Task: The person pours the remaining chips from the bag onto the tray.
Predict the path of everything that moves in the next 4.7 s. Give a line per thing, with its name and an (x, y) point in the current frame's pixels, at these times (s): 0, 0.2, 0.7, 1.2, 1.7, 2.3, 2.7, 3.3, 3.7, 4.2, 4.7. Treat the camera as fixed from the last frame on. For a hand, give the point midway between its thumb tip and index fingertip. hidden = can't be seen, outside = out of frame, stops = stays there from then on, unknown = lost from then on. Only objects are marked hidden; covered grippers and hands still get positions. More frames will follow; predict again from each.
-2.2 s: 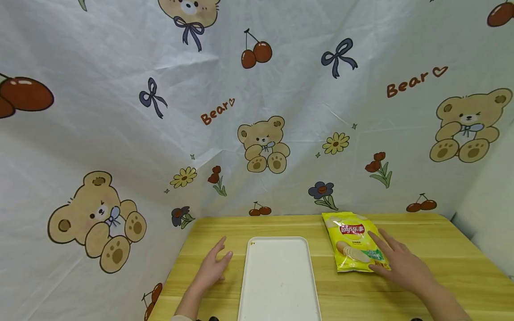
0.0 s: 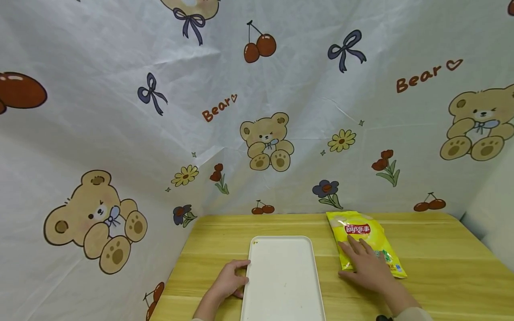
right hand: (342, 260) (340, 260) (340, 259) (344, 262) (349, 258) (351, 260) (352, 260) (354, 261) (356, 262) stops

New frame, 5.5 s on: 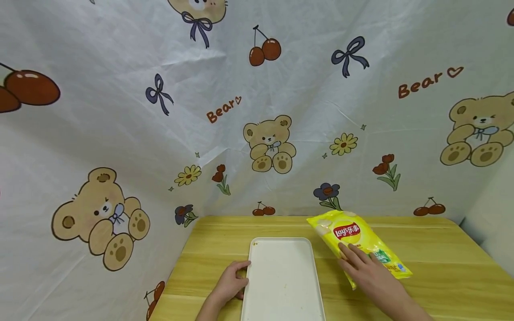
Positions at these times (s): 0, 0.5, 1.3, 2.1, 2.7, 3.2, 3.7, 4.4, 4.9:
yellow Lay's chip bag: (357, 246) (346, 249) (333, 250) (314, 256) (302, 261) (295, 265) (290, 266) (282, 264) (286, 263)
right hand: (352, 273) (343, 279) (331, 286) (309, 309) (298, 313) (292, 315) (291, 314) (301, 284) (298, 277)

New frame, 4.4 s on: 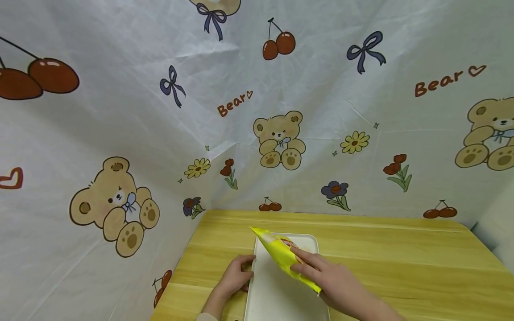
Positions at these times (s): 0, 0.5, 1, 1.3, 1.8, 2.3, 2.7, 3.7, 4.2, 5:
yellow Lay's chip bag: (289, 259) (294, 259) (305, 268) (305, 267) (308, 264) (311, 260) (310, 257) (311, 257) (312, 261) (317, 254)
right hand: (308, 281) (305, 273) (306, 264) (307, 258) (315, 249) (323, 245) (322, 242) (320, 238) (319, 240) (330, 240)

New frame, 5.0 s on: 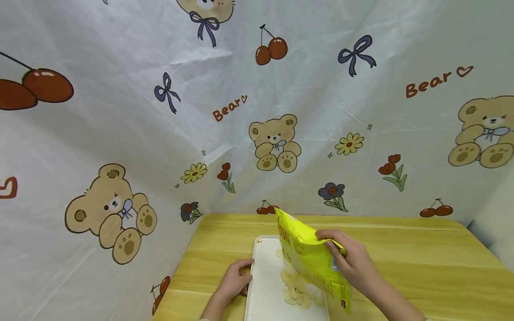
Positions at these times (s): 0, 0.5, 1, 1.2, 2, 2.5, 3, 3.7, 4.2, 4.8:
yellow Lay's chip bag: (313, 255) (317, 247) (325, 237) (328, 237) (350, 243) (358, 249) (361, 255) (373, 268) (375, 270) (374, 273)
right hand: (325, 241) (329, 242) (339, 245) (343, 246) (372, 260) (376, 271) (372, 275) (366, 279) (359, 286) (353, 297)

